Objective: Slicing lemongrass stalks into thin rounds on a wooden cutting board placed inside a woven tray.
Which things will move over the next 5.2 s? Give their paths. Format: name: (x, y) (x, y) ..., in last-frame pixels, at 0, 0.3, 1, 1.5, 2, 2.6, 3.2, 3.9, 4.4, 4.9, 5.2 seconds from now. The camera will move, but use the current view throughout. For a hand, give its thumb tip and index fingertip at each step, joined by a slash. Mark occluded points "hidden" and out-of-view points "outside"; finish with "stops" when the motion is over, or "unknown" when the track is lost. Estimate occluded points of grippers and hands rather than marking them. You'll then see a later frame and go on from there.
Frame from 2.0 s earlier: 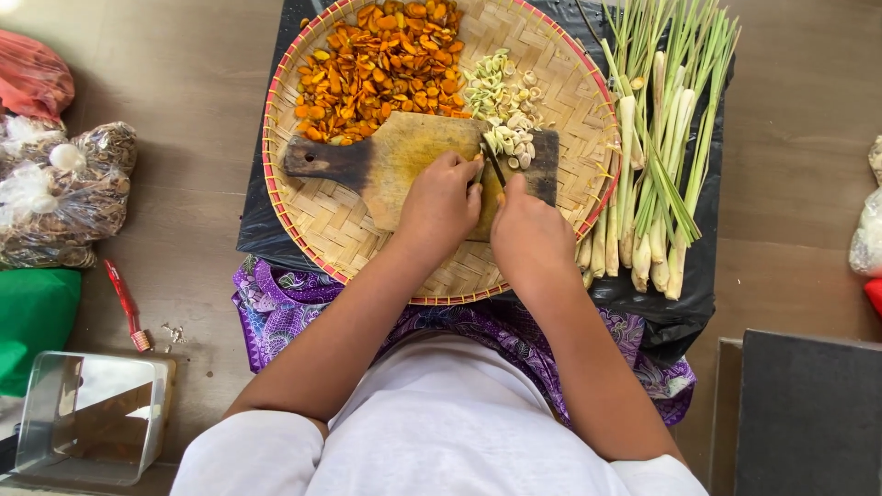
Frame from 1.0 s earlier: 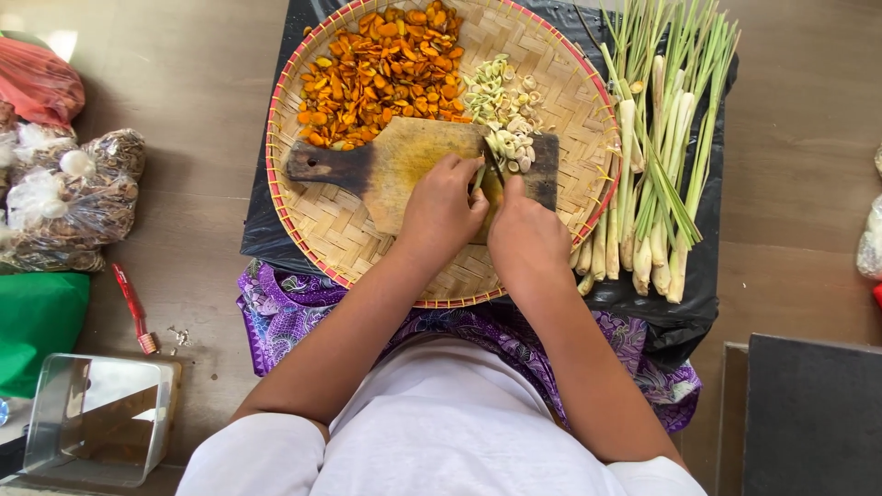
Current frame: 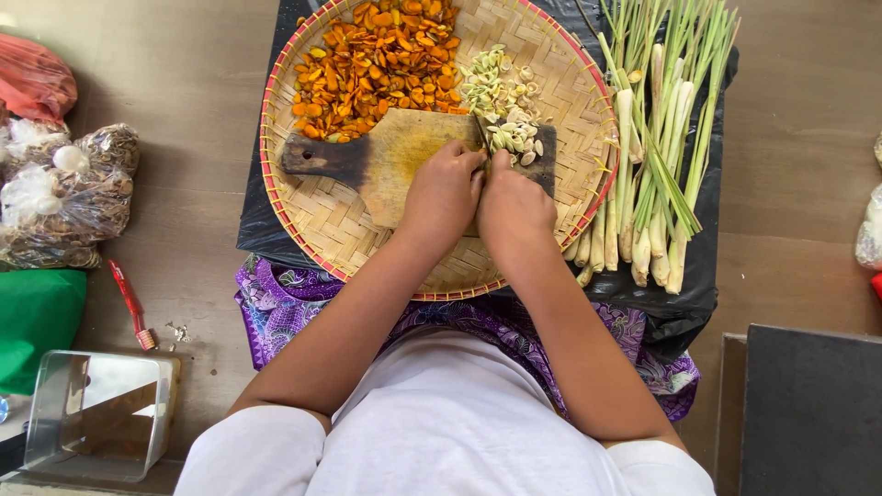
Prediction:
small dark-bladed knife: (485, 141) (498, 182) (500, 182) (497, 177) (492, 153) (498, 178) (498, 177) (488, 145) (491, 160) (502, 182) (499, 179)
left hand: (477, 172)/(482, 161) (479, 173)/(483, 161) (474, 202)/(485, 164) (473, 199)/(487, 168) (476, 198)/(488, 170) (474, 193)/(484, 155) stops
right hand: (494, 184)/(502, 177) (510, 224)/(520, 211) (511, 217)/(520, 218) (498, 218)/(515, 205) (501, 209)/(508, 185) (508, 221)/(520, 211) (502, 212)/(523, 196) (498, 200)/(506, 173) (504, 212)/(511, 196) (512, 217)/(522, 220) (506, 215)/(517, 217)

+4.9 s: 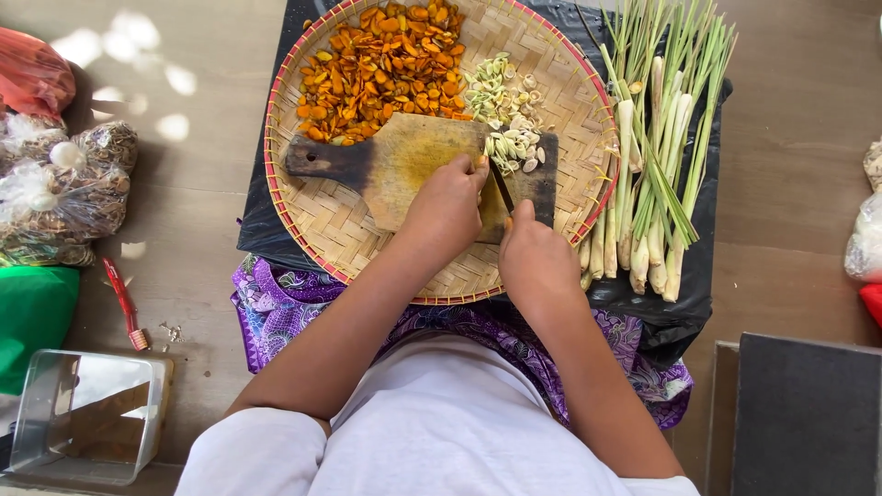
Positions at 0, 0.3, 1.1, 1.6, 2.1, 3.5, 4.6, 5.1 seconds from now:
small dark-bladed knife: (503, 187) (500, 185) (502, 194) (502, 192) (501, 185) (494, 186) (488, 164) (493, 176)
right hand: (512, 222)/(522, 225) (506, 220)/(517, 222) (510, 229)/(526, 215) (510, 227)/(523, 223) (511, 217)/(522, 222) (508, 233)/(516, 214) (498, 212)/(507, 198) (503, 211)/(517, 202)

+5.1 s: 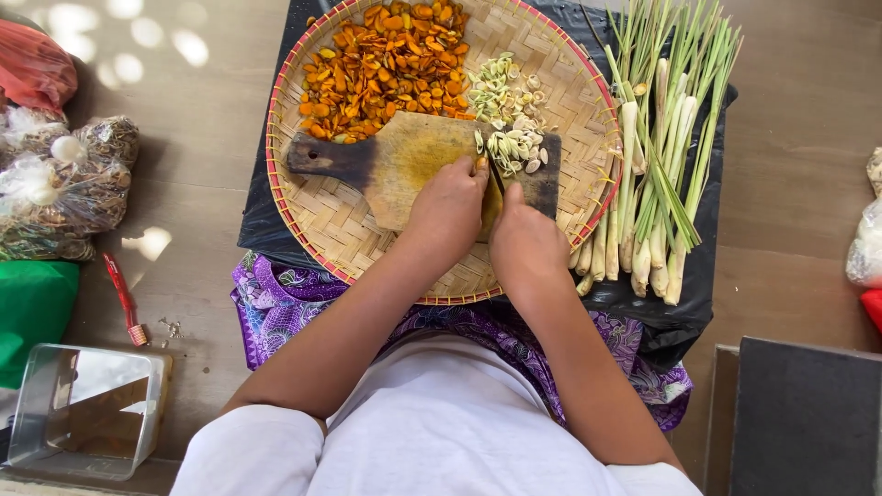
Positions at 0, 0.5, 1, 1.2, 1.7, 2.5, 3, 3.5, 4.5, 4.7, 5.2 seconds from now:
small dark-bladed knife: (496, 176) (504, 188) (494, 170) (489, 153) (493, 164) (502, 187) (505, 194) (511, 166) (503, 184) (502, 179) (505, 192)
right hand: (505, 212)/(519, 203) (516, 234)/(526, 224) (503, 211)/(510, 201) (505, 202)/(508, 188) (505, 209)/(512, 199) (513, 228)/(525, 229) (517, 234)/(529, 228) (519, 200)/(530, 206) (511, 225)/(520, 217) (511, 227)/(519, 209) (516, 240)/(526, 218)

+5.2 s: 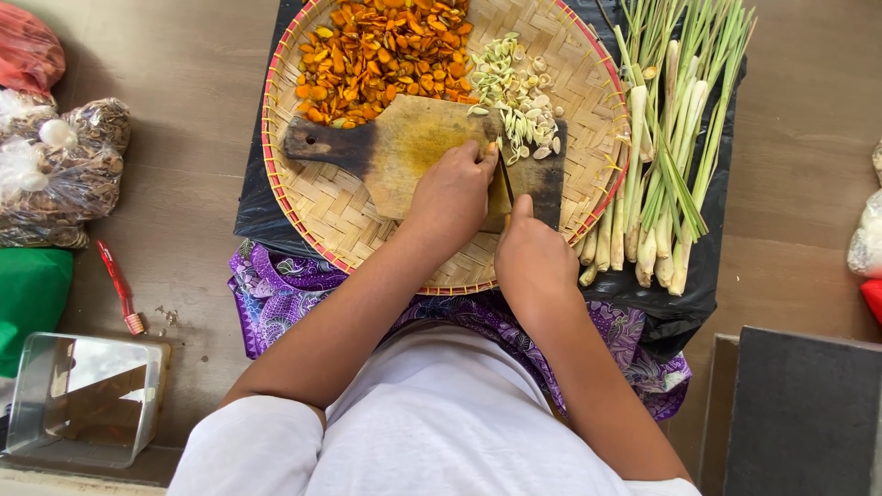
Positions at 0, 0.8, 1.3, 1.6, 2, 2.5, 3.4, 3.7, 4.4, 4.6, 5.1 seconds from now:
small dark-bladed knife: (506, 180) (508, 177) (501, 168) (494, 148) (499, 160) (507, 180) (516, 165) (506, 174) (494, 159) stops
short lemongrass stalk piece: (493, 145) (493, 146) (489, 149) (487, 147) (487, 146) (489, 146) (480, 157) (487, 147) (488, 141) stops
left hand: (481, 172)/(495, 150) (481, 177)/(489, 155) (483, 167)/(488, 160) (483, 172)/(491, 154) (482, 174)/(489, 155) (482, 168)/(489, 153) (468, 174)/(470, 159) (473, 160)/(475, 153) (479, 161)/(483, 157) stops
right hand: (517, 231)/(527, 207) (520, 215)/(528, 219) (509, 213)/(521, 207) (510, 201)/(516, 186) (510, 205)/(522, 196) (518, 218)/(530, 218) (520, 199)/(531, 205) (511, 209)/(522, 216) (498, 198)/(515, 186) (503, 205)/(517, 192) (500, 205)/(514, 195)

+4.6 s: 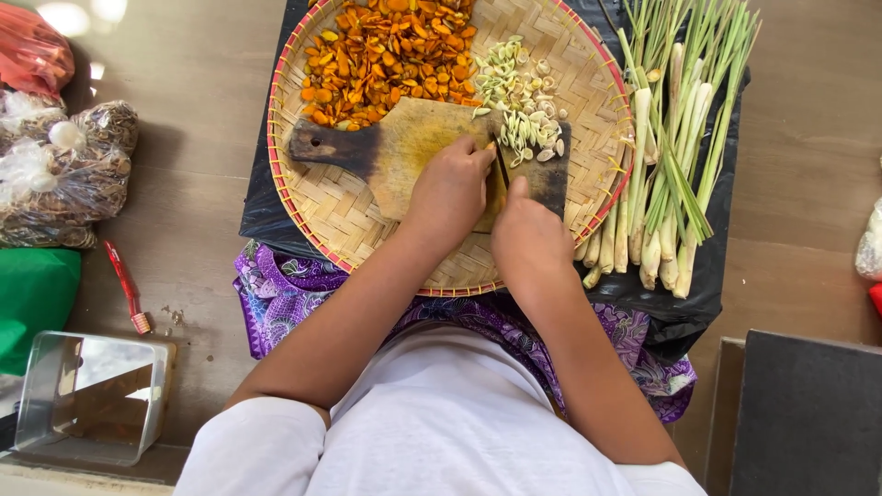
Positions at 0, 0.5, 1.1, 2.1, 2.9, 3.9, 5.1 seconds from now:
right hand: (508, 207)/(522, 194) (505, 207)/(519, 196) (502, 210)/(518, 212) (506, 205)/(518, 189) (509, 223)/(523, 203) (500, 210)/(515, 212) (506, 222)/(522, 208)

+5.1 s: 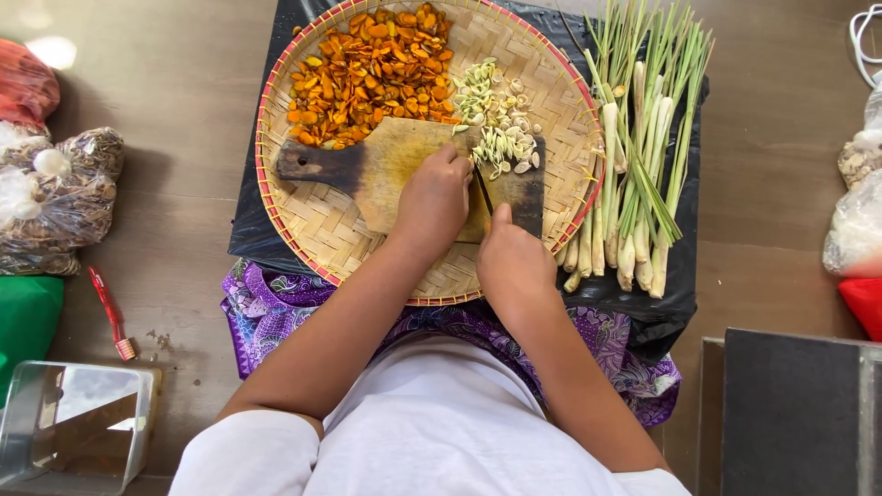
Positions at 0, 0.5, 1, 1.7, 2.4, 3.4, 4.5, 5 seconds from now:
right hand: (492, 231)/(506, 218) (491, 224)/(504, 226) (492, 213)/(502, 217) (486, 218)/(503, 205) (493, 235)/(503, 229) (499, 218)/(511, 226) (489, 216)/(501, 219) (488, 221)/(501, 215)

